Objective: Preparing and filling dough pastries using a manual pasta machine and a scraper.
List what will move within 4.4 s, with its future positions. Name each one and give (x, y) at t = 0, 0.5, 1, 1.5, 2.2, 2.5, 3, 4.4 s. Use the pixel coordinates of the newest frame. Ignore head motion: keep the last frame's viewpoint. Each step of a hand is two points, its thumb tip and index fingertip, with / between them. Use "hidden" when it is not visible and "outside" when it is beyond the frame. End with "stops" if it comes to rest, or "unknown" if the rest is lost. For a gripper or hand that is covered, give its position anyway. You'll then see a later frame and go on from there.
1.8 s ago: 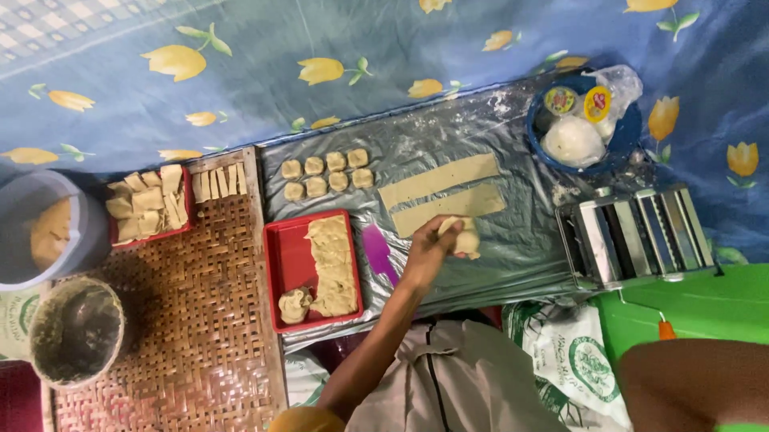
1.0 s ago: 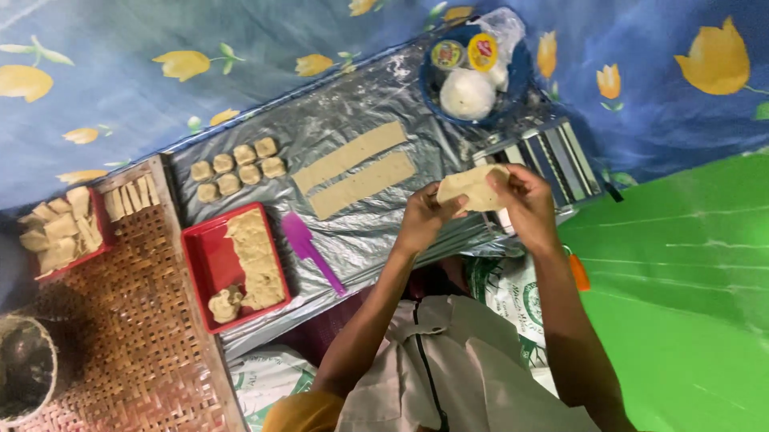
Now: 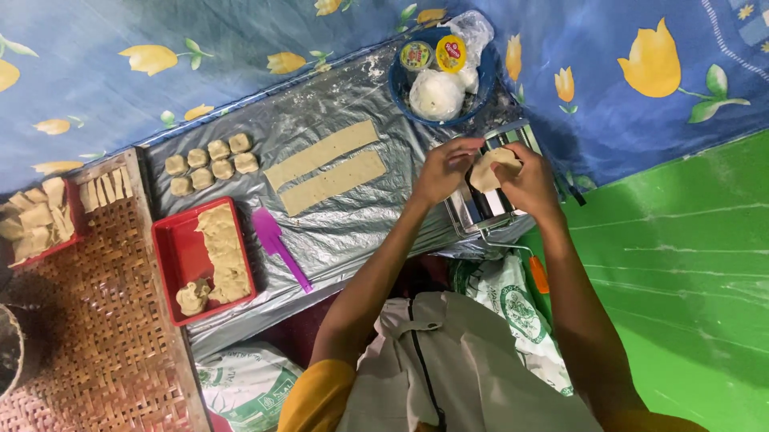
flattened dough sheet: (491, 169) (483, 173) (480, 182) (470, 189) (496, 172) (497, 172) (480, 180) (476, 177)
pasta machine crank with orange handle: (538, 274) (538, 274) (525, 276) (501, 276) (473, 306) (505, 298) (540, 276) (524, 262)
left hand: (471, 158)/(482, 140) (479, 169)/(488, 151) (481, 170)/(485, 166) (474, 172)/(479, 169) (509, 151)/(518, 146) (510, 153)/(518, 144) (421, 184)/(426, 185) (442, 187)/(451, 188)
right hand: (496, 167)/(499, 154) (483, 182)/(493, 156) (506, 258)/(514, 267) (490, 265)/(488, 269) (446, 279)/(463, 301) (479, 272)/(510, 295) (518, 259)/(533, 278) (511, 245)/(516, 269)

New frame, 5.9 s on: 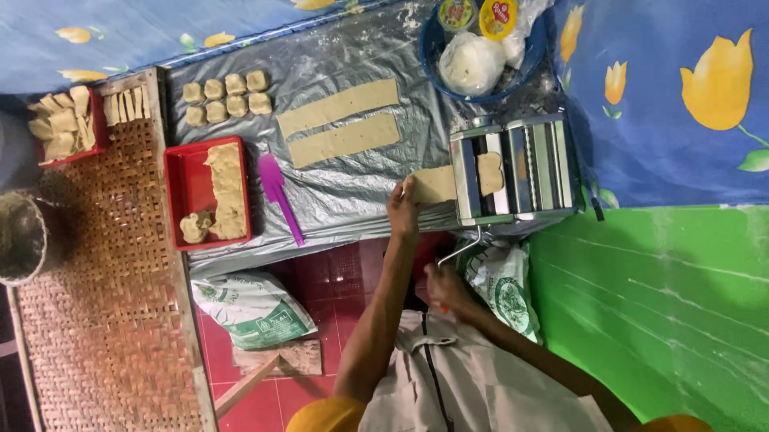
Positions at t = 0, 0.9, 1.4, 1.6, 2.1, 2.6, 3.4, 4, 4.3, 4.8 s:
flattened dough sheet: (435, 185) (417, 191) (413, 194) (414, 196) (404, 193) (354, 191) (321, 187) (338, 186) (347, 184) (339, 182)
pasta machine crank with orange handle: (441, 292) (522, 275) (439, 296) (464, 313) (546, 280) (531, 302) stops
left hand: (410, 179)/(413, 181) (388, 187)/(386, 185) (380, 193)/(377, 189) (379, 194)/(376, 189) (363, 191)/(362, 191) (367, 191)/(368, 181) (294, 185)/(293, 182) (306, 185)/(304, 184) (308, 190)/(307, 187) (302, 191)/(298, 188)
right hand: (425, 273)/(428, 296) (515, 256)/(512, 281) (422, 272)/(431, 290) (443, 281)/(454, 302) (527, 256)/(534, 275) (431, 234)/(403, 252) (391, 166)/(394, 161) (392, 167)/(397, 162) (413, 164)/(418, 160) (414, 167)/(413, 160)

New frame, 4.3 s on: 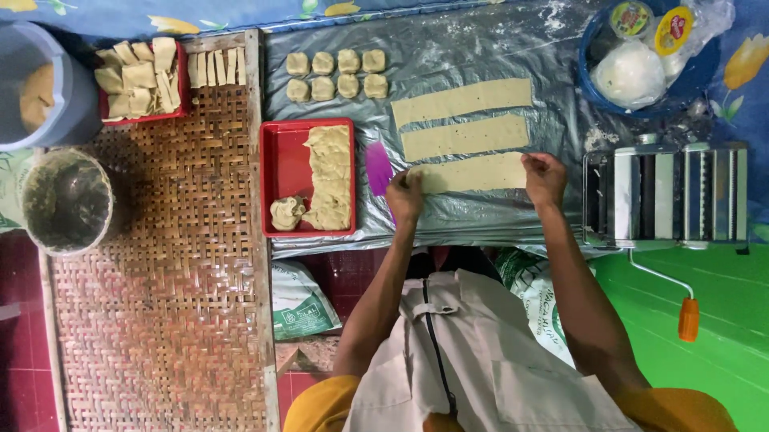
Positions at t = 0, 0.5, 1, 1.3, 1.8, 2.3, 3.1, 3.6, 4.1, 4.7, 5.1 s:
purple plastic scraper: (379, 174) (379, 174) (379, 174) (379, 174) (378, 181) (418, 183) (422, 182) (423, 194) (431, 218) (425, 211) (423, 211)
left hand: (420, 175)/(414, 172) (415, 176)/(408, 172) (416, 180)/(403, 174) (390, 192)/(384, 187) (370, 220)/(369, 215) (375, 196)/(374, 191) (411, 181)/(406, 174) (411, 179)/(408, 177) (400, 181)/(397, 179) (299, 208)/(286, 200) (305, 206)/(300, 193)
right hand: (523, 158)/(528, 154) (534, 161)/(533, 154) (488, 169)/(487, 156) (403, 184)/(404, 178) (381, 203)/(387, 185) (412, 199)/(420, 191) (421, 203)/(426, 205) (420, 230)/(432, 221) (424, 232)/(430, 240) (423, 223)/(422, 233) (423, 223)/(422, 233)

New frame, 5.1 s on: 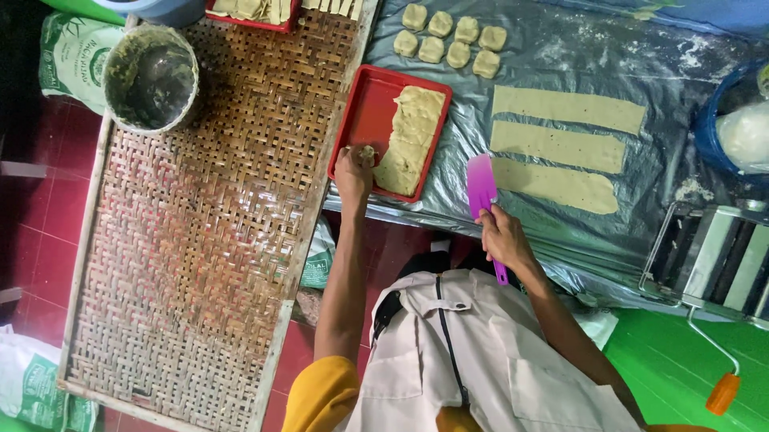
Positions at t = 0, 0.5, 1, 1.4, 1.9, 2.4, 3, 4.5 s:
purple plastic scraper: (484, 204) (490, 203) (526, 204) (604, 206) (600, 188) (602, 192) (596, 220) (479, 202)
left hand: (367, 161)/(367, 146) (370, 159)/(367, 150) (368, 155)/(365, 147) (513, 181)/(525, 161) (571, 212)/(593, 186) (572, 218)/(591, 188) (582, 201)/(598, 181) (352, 161)/(350, 159)
right hand: (484, 216)/(477, 225) (489, 215)/(481, 223) (522, 217)/(511, 221) (595, 217)/(593, 226) (588, 205)/(587, 209) (587, 213)/(585, 221) (581, 241)/(578, 255) (477, 212)/(477, 222)

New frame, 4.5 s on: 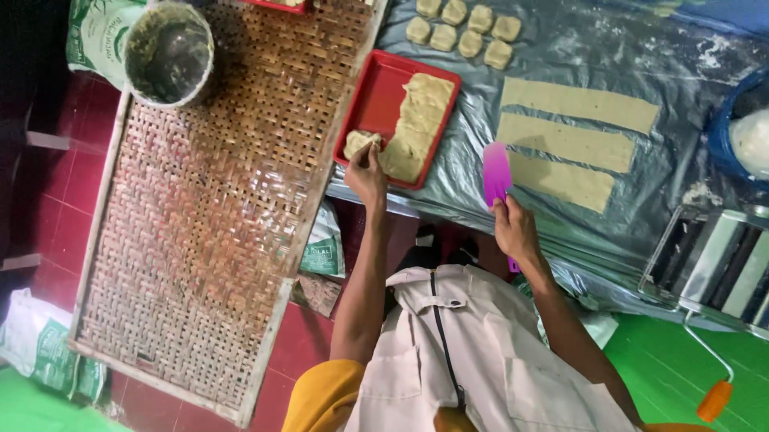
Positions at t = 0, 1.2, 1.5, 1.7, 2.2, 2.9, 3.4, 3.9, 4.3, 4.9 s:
purple plastic scraper: (499, 192) (498, 173) (494, 169) (496, 166) (495, 164) (494, 164) (491, 189) (511, 175) (506, 172) (505, 168)
left hand: (374, 146)/(373, 144) (415, 150)/(414, 129) (478, 171)/(489, 149) (480, 172)/(491, 150) (484, 175)/(490, 149) (481, 174)/(483, 147) (478, 171)/(481, 146) (492, 180)/(504, 157) stops
right hand: (496, 202)/(495, 213) (490, 187)/(495, 194) (487, 189)/(492, 197) (488, 186)/(491, 196) (482, 183)/(485, 196) (477, 188)/(484, 198) (477, 212)/(485, 219) (502, 193)/(505, 205) (500, 192)/(501, 204) (496, 191)/(500, 200)

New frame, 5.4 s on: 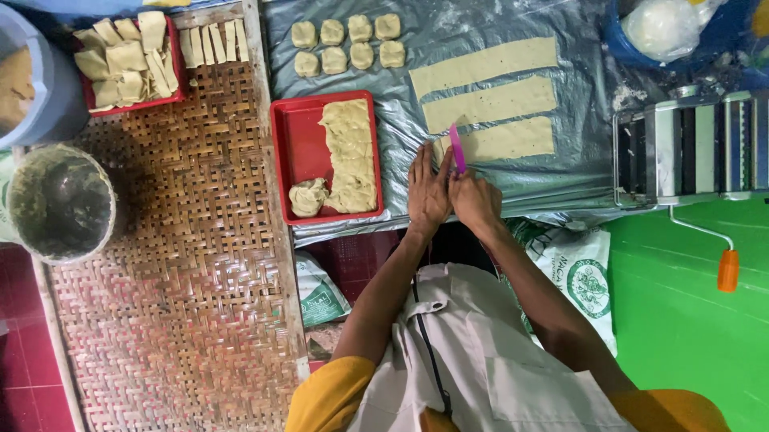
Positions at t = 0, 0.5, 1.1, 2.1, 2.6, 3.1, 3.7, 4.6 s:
purple plastic scraper: (458, 156) (460, 155) (477, 180) (475, 155) (471, 153) (478, 183) (484, 155) (477, 152)
left hand: (455, 174)/(451, 148) (452, 176)/(445, 146) (453, 177)/(453, 147) (471, 172)/(468, 145) (466, 172)/(467, 145) (469, 172)/(471, 147) stops
right hand: (451, 177)/(465, 186) (453, 181)/(465, 188) (476, 204)/(484, 206) (474, 180)/(480, 182) (464, 174)/(475, 183) (473, 216)/(483, 215) (485, 179)/(488, 186) (472, 174)/(483, 182)

